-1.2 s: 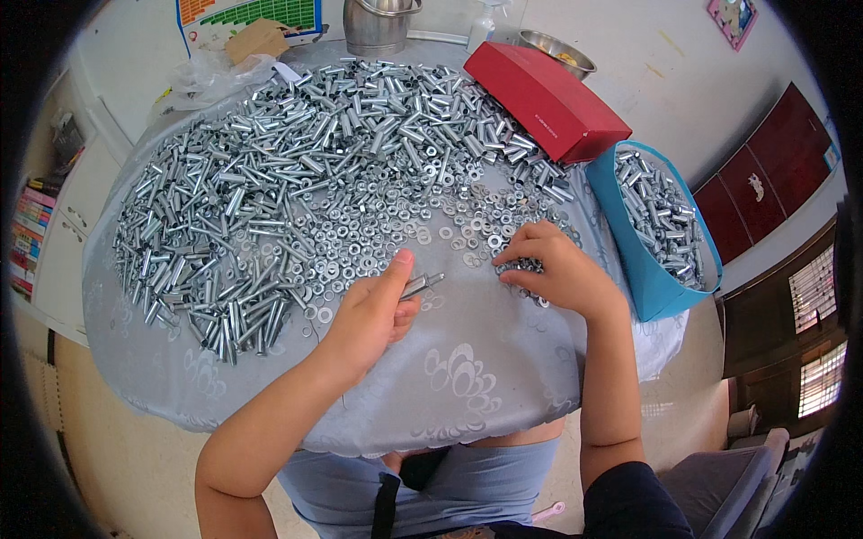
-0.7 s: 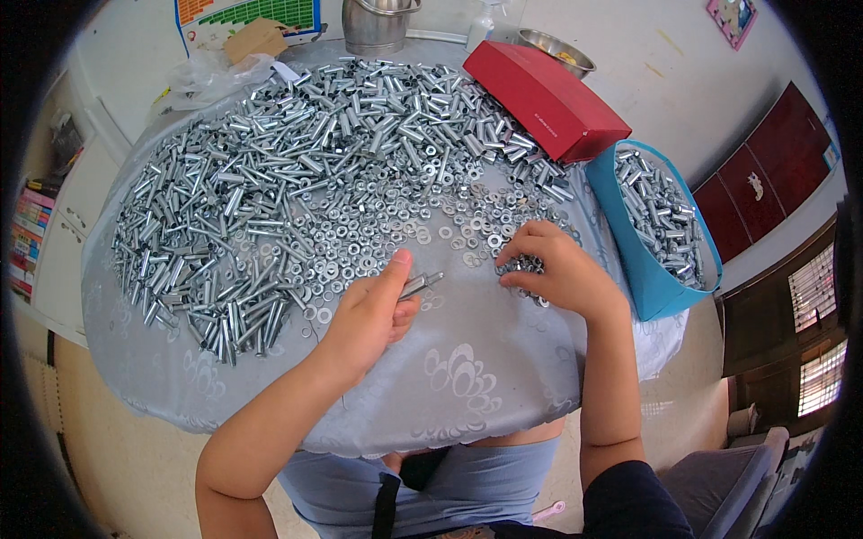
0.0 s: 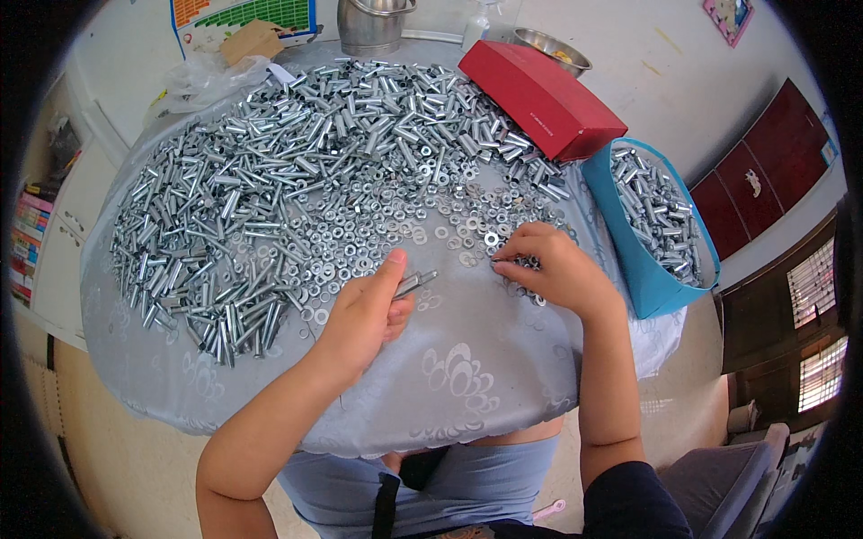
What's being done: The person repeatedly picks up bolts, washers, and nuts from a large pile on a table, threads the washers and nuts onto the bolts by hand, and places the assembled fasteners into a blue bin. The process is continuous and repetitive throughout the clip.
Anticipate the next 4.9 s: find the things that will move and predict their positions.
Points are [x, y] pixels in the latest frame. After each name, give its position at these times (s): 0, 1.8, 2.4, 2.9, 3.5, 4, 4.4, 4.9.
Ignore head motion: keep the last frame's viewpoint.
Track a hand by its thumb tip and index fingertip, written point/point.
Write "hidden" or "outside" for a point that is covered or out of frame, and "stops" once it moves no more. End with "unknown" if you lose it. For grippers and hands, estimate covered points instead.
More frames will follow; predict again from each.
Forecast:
silver sleeved expansion bolt: [414, 282] [418, 285] [415, 284] [417, 283] [419, 287] [439, 305] [447, 318] [440, 310]
small silver hex nut: hidden [497, 274] [485, 293] [486, 295] [474, 303] [480, 293] [473, 314] [466, 309]
left hand: [398, 250]/[379, 312] [402, 250]/[383, 316] [401, 251]/[380, 314] [403, 251]/[384, 313] [406, 255]/[390, 316] [427, 273]/[416, 334] [436, 284]/[428, 342] [431, 272]/[423, 337]
right hand: [506, 270]/[505, 259] [511, 284]/[507, 267] [497, 302]/[491, 288] [498, 300]/[494, 289] [487, 310]/[482, 295] [485, 300]/[477, 280] [480, 315]/[470, 298] [475, 315]/[460, 293]

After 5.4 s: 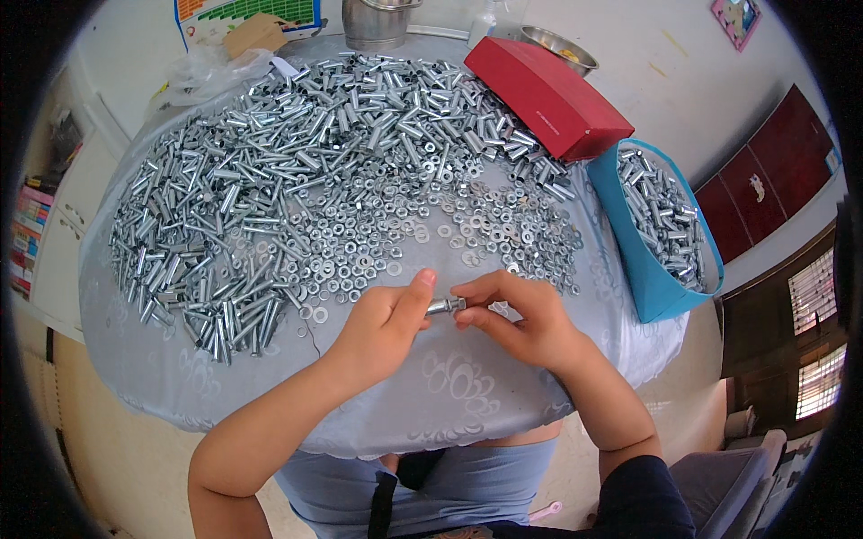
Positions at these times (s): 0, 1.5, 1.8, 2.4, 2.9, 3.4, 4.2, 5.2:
silver sleeved expansion bolt: [438, 306] [447, 318] [449, 323] [444, 322] [448, 331] [451, 337] [457, 313] hidden
left hand: [425, 275]/[412, 335] [436, 285]/[412, 340] [442, 290]/[416, 340] [438, 292]/[417, 340] [446, 298]/[421, 345] [454, 308]/[423, 343] [448, 315]/[427, 326] [318, 318]/[271, 258]
right hand: [464, 318]/[458, 296] [464, 339]/[473, 315] [461, 335]/[463, 310] [463, 344]/[473, 322] [460, 349]/[464, 330] [456, 330]/[478, 354] [460, 307]/[479, 342] [553, 218]/[550, 227]

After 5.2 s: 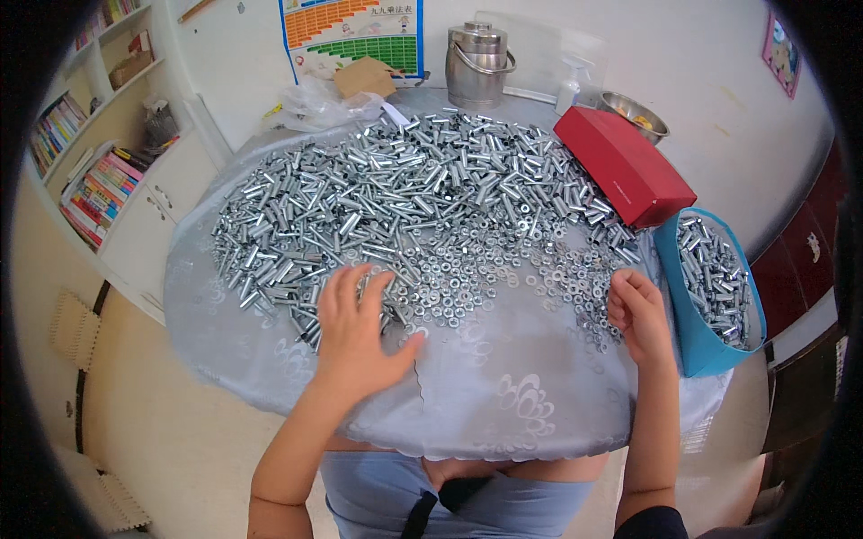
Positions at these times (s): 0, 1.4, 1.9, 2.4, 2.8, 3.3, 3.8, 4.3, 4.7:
silver threaded bolt: hidden hidden hidden hidden hidden hidden hidden [516, 284] [489, 301]
left hand: [416, 335]/[388, 279] [309, 217]/[310, 207] [310, 265]/[329, 243] [316, 280]/[333, 250] [333, 270]/[333, 256] [356, 242]/[354, 239] [506, 299]/[502, 285] [307, 272]/[287, 258] [282, 309]/[273, 303]
right hand: [617, 276]/[615, 284] [542, 305]/[545, 305] [426, 378]/[420, 369] [433, 365]/[430, 357] [438, 360]/[437, 353] [444, 345]/[443, 315] [486, 306]/[483, 286] [493, 284]/[491, 271] [476, 295]/[466, 286]

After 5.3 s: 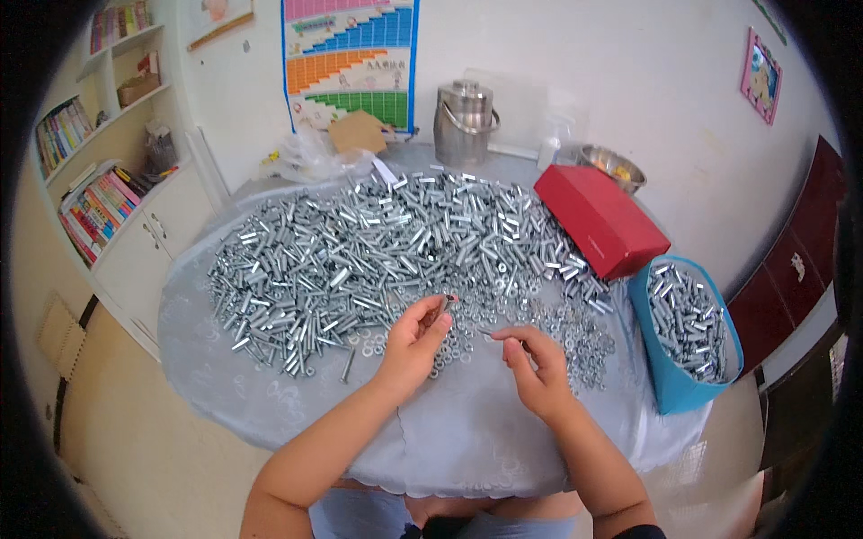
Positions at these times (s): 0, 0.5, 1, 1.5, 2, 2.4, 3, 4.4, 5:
silver threaded bolt: [491, 334] [502, 334] [493, 353] [495, 348] [494, 353] [481, 349] [482, 359] [467, 355] [471, 358]
silver metal bolt sleeve: [442, 307] [465, 336] [475, 360] [476, 358] [480, 363] [479, 352] hidden [467, 355] [470, 358]
left hand: [442, 315]/[443, 299] [473, 356]/[466, 335] [482, 371]/[480, 349] [480, 371]/[478, 351] [482, 377]/[481, 354] [480, 369]/[482, 334] [468, 341]/[468, 346] [466, 328]/[443, 371] [468, 332]/[444, 372]
right hand: [508, 343]/[496, 335] [519, 333]/[513, 325] [507, 337]/[502, 328] [512, 334]/[509, 320] [503, 340]/[499, 324] [498, 346]/[492, 325] [485, 370]/[485, 345] [523, 355]/[524, 342] [529, 363]/[526, 352]

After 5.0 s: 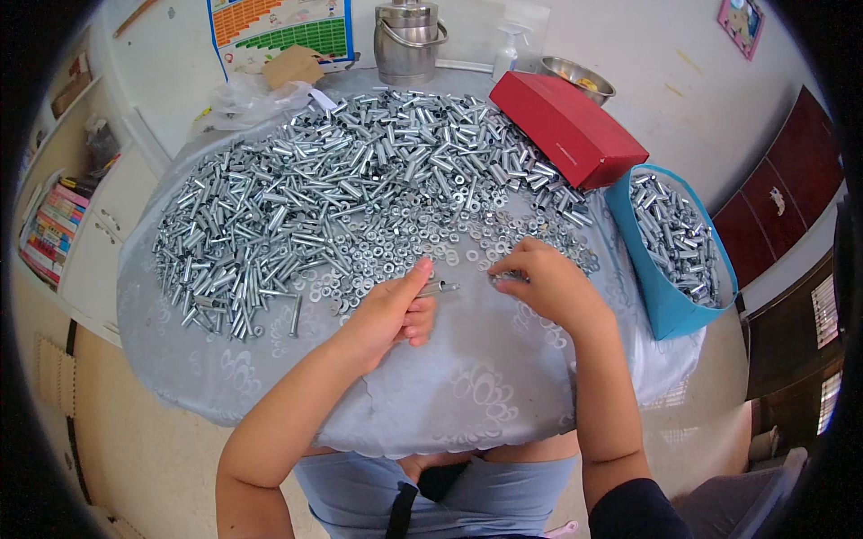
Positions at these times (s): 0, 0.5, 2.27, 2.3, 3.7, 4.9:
flat silver washer: hidden [470, 278] [455, 296] [455, 297] [446, 291] [444, 288]
right hand: [505, 288]/[501, 275] [482, 284]/[482, 273] [454, 315]/[452, 288] [455, 314]/[452, 287] [467, 294]/[469, 286] [504, 275]/[500, 259]

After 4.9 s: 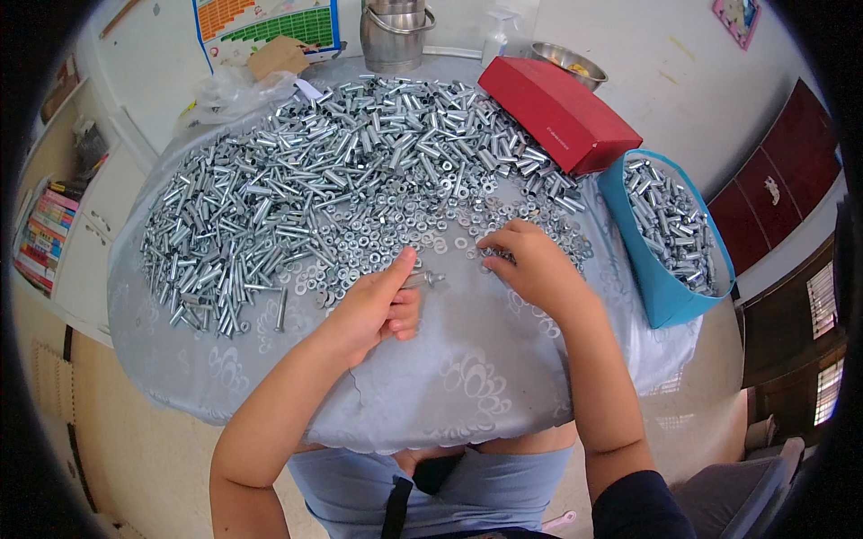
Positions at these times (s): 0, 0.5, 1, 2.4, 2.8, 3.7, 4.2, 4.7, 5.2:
silver threaded bolt: [418, 278] [415, 277] [415, 275] [424, 293] [423, 289] [424, 293] [423, 286] [415, 304] hidden
silver metal bolt sleeve: [417, 278] [414, 277] [414, 275] [424, 293] [423, 289] [424, 293] [422, 286] [414, 304] hidden
flat silver washer: [430, 278] [427, 277] [429, 274] hidden [437, 289] [438, 295] [437, 283] hidden hidden
small silver hex nut: hidden [472, 235] [437, 271] hidden [443, 290] [444, 295] [444, 283] hidden hidden
left hand: [409, 246]/[386, 300] [407, 245]/[384, 298] [405, 244]/[387, 297] [417, 258]/[404, 308] [416, 258]/[407, 307] [418, 260]/[410, 309] [409, 258]/[406, 308] [432, 323]/[400, 301] [415, 278]/[400, 261]
right hand: [493, 264]/[489, 247] [480, 249]/[480, 235] [444, 280]/[444, 262] [439, 300]/[455, 301] [438, 298]/[450, 293] [432, 295]/[444, 305] [433, 288]/[449, 304] [438, 271]/[481, 306] [663, 179]/[634, 195]

